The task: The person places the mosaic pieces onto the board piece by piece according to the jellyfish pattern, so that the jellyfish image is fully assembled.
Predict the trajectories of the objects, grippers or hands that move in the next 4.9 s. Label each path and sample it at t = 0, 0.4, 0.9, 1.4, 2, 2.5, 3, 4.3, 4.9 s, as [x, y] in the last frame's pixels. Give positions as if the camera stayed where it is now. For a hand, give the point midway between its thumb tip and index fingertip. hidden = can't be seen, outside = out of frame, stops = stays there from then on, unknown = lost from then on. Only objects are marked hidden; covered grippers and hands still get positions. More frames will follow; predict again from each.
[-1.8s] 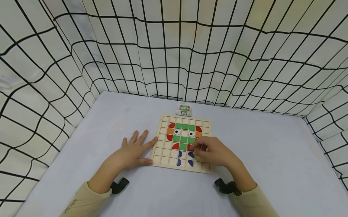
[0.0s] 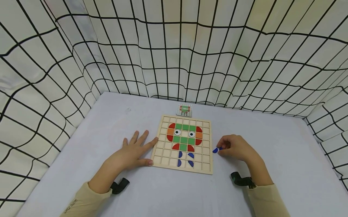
blue semicircle mosaic piece: [220, 148] [220, 149] hidden hidden [200, 144] [188, 147] [180, 150] [172, 154] [173, 154]
right hand: [212, 150] [213, 150] [212, 145] [205, 140] [193, 141] [182, 144] [174, 147] [167, 151] [189, 141]

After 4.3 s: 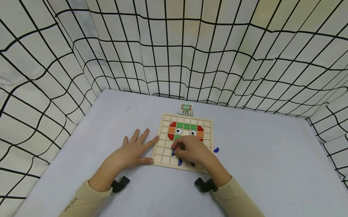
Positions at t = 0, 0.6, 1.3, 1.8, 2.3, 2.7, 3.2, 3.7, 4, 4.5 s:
blue semicircle mosaic piece: [216, 150] [216, 150] [216, 150] [216, 150] [216, 150] [215, 146] [213, 140] [194, 146] [186, 150] [181, 153]
right hand: [168, 150] [190, 140] [208, 137] [209, 144] [210, 150] [209, 148] [204, 142] [188, 145] [181, 147] [174, 150]

